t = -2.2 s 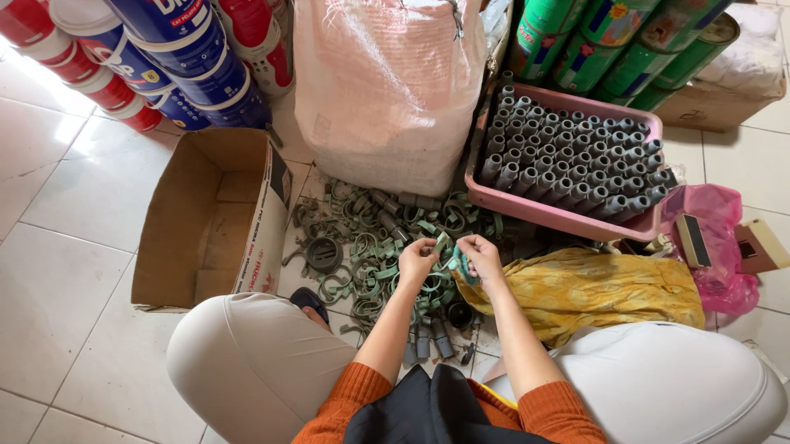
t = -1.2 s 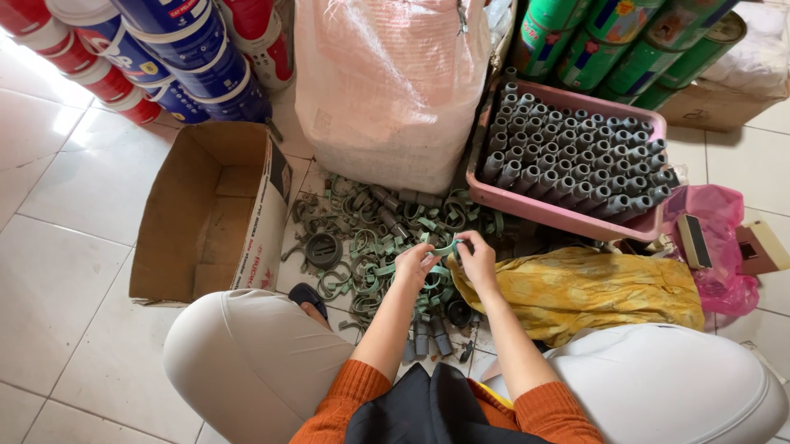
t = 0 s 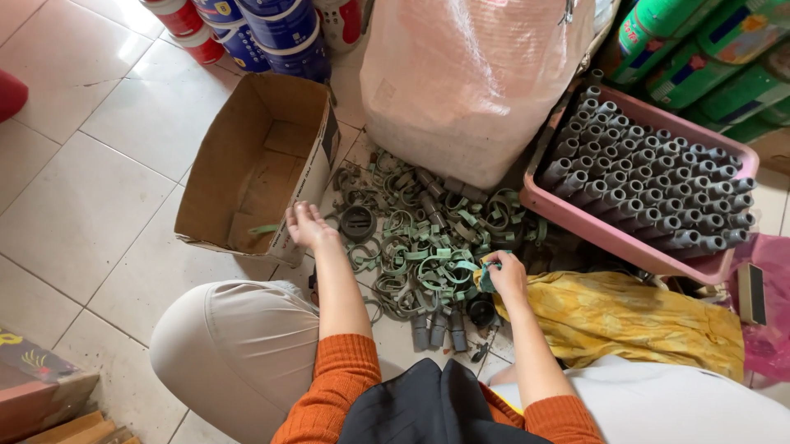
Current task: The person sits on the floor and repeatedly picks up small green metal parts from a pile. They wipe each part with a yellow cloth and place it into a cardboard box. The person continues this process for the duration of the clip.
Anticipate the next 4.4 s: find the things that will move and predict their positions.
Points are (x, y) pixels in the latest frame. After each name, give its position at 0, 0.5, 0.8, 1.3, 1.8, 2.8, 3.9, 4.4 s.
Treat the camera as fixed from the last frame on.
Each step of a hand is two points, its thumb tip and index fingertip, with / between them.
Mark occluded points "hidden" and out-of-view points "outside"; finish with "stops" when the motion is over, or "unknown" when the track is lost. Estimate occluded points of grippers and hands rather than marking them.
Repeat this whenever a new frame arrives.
green pipe clamp: hidden hidden hidden (467, 237) (493, 246) (466, 223) (486, 248) (506, 256)
left hand: (300, 204)/(288, 209) (430, 251)/(430, 237) (435, 261)/(437, 250) (472, 253)/(461, 237) (497, 261)/(489, 243) (467, 234)/(460, 219) (481, 248)/(476, 241) (507, 267)/(505, 254)
right hand: (490, 268)/(488, 263) (532, 249)/(534, 248) (519, 245)/(525, 239) (498, 249)/(499, 244) (505, 247)/(510, 245) (533, 239)/(536, 236) (519, 250)/(520, 250) (529, 255)/(527, 254)

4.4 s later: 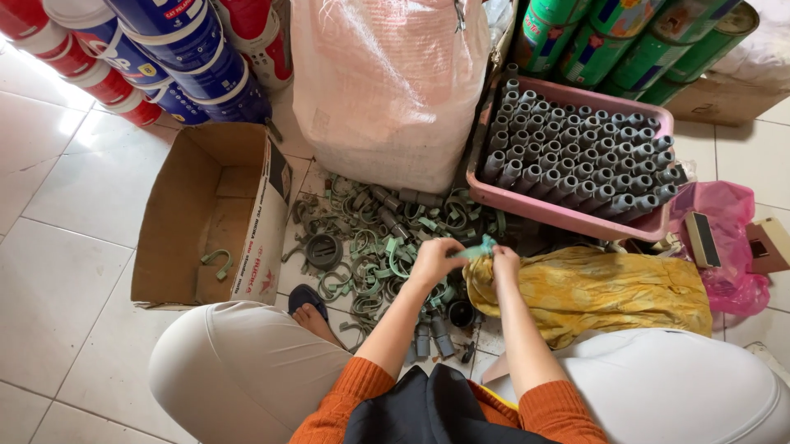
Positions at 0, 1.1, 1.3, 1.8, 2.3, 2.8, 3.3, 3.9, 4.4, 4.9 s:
yellow cloth with teal edge: (588, 292) (571, 285) (569, 284) (571, 286) (572, 288) (586, 290) stops
green pipe clamp: (469, 253) (426, 255) (421, 257) (425, 254) (429, 246) (445, 243) (455, 241) (440, 249) (453, 242) (472, 245)
left hand: (468, 265)/(464, 252) (430, 263)/(423, 255) (425, 265)/(417, 256) (424, 264)/(418, 255) (431, 255)/(425, 245) (455, 260)/(453, 248) (459, 251)/(452, 236) (437, 236)/(426, 236) (455, 242)/(448, 242) (472, 275)/(468, 257)
right hand: (493, 247)/(491, 247) (431, 251)/(440, 239) (423, 256)/(430, 241) (436, 249)/(438, 245) (456, 229)/(456, 226) (464, 239)/(463, 234) (459, 237)/(467, 230) (487, 240)/(491, 229) (456, 244)/(457, 242) (477, 235)/(474, 238)

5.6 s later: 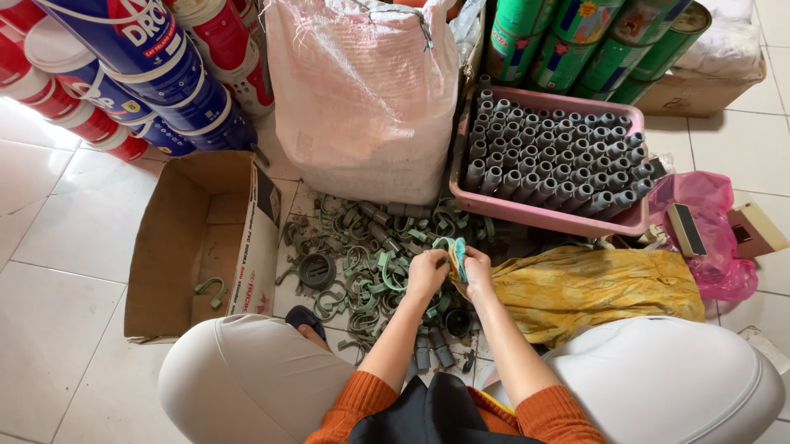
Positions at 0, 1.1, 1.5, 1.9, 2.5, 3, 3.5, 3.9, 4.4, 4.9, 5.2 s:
left hand: (448, 265)/(449, 263) (452, 273)/(450, 267) (448, 270)/(445, 267) (449, 277)/(444, 271) (452, 282)/(446, 275) (454, 277)/(447, 271) (454, 273)/(448, 269) (454, 267)/(447, 265) (454, 255)/(455, 258) stops
right hand: (457, 257)/(454, 250) (458, 253)/(456, 247) (456, 250)/(454, 247) (459, 258)/(457, 250) (468, 251)/(466, 249) (459, 257)/(459, 247) (473, 251)/(471, 248) (482, 247)/(475, 244) (456, 246)/(456, 242) (456, 249)/(457, 245) (466, 247)/(462, 243)

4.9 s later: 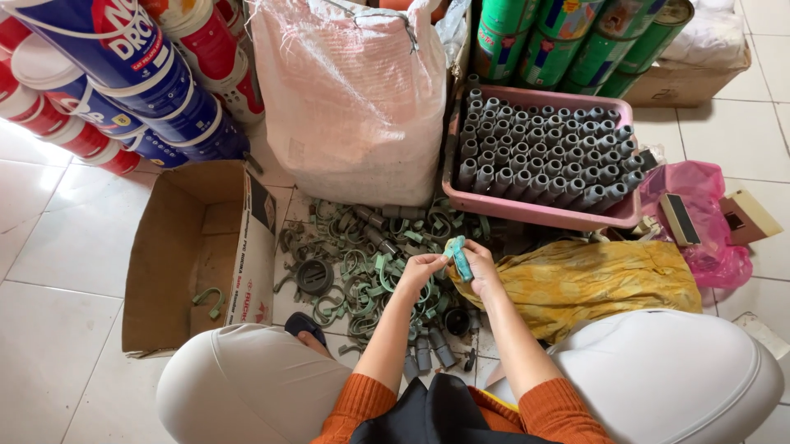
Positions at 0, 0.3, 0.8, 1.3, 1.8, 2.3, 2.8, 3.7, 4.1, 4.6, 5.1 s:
green pipe clamp: (449, 250) (451, 253) (444, 254) (435, 251) (449, 264) (448, 254) (446, 264) (433, 253) (283, 252) (206, 306) (210, 281)
left hand: (449, 256)/(449, 257) (451, 258)/(451, 262) (438, 251)/(440, 256) (426, 237)/(432, 238) (443, 252)/(439, 254) (442, 255)/(441, 258) (445, 276)/(441, 272) (424, 272)/(426, 263) (294, 259)/(290, 259) (214, 312)/(221, 307) (355, 294)/(354, 288)
right hand: (450, 249)/(451, 244) (460, 246)/(456, 243) (474, 241)/(471, 237) (440, 269)/(442, 264) (438, 274)/(439, 272) (443, 260)/(450, 242) (446, 258)/(449, 237) (466, 247)/(471, 254) (453, 262)/(454, 272) (443, 273)/(444, 277) (450, 307)/(453, 296)

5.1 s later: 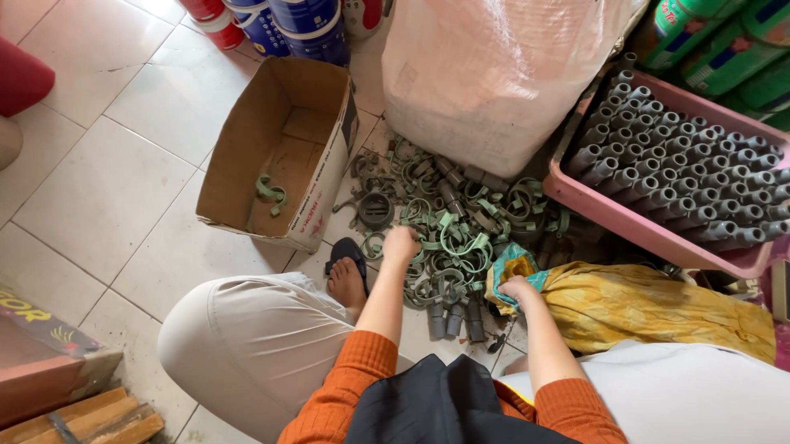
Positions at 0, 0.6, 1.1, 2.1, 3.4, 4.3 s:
yellow cloth with teal edge: (636, 308) (646, 313) (643, 314) (662, 316) stops
green pipe clamp: hidden (431, 244) (492, 241) (527, 232) stops
left hand: (418, 246)/(418, 240) (434, 253)/(426, 249) (488, 244)/(486, 248) (522, 233)/(516, 237) (522, 244)/(519, 239) (524, 239)/(522, 237)
right hand: (498, 292)/(503, 283) (508, 261)/(506, 256) (495, 248)/(496, 246) (544, 233)/(539, 228) (532, 239)/(534, 234) (539, 234)/(538, 233)

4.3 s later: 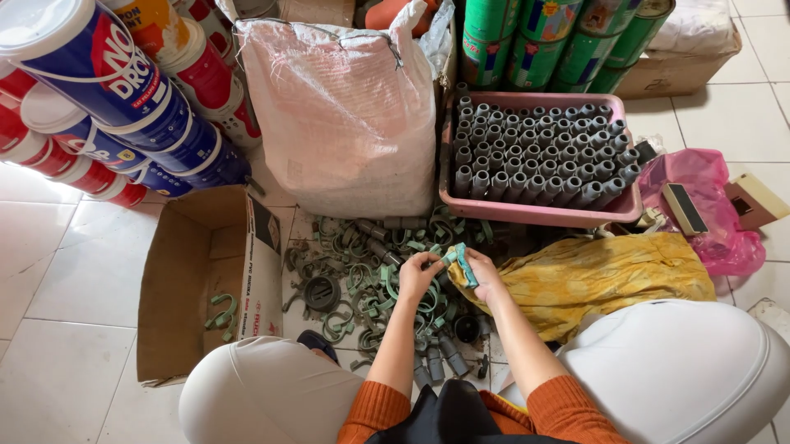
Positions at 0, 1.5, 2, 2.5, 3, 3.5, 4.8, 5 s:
green pipe clamp: (444, 258) (461, 250) (457, 263) (431, 249) (430, 265) (454, 271) (456, 267) (455, 263)
left hand: (442, 264)/(441, 262) (456, 261)/(454, 249) (456, 261)/(448, 262) (412, 246)/(417, 250) (427, 259)/(425, 257) (456, 289)/(457, 262) (463, 286)/(458, 276) (460, 282)/(456, 275)
right hand: (456, 252)/(455, 251) (458, 252)/(460, 264) (455, 265)/(466, 261) (476, 241)/(469, 250) (453, 264)/(453, 245) (456, 250)/(464, 246) (466, 260)/(459, 251) (466, 256)/(457, 248)

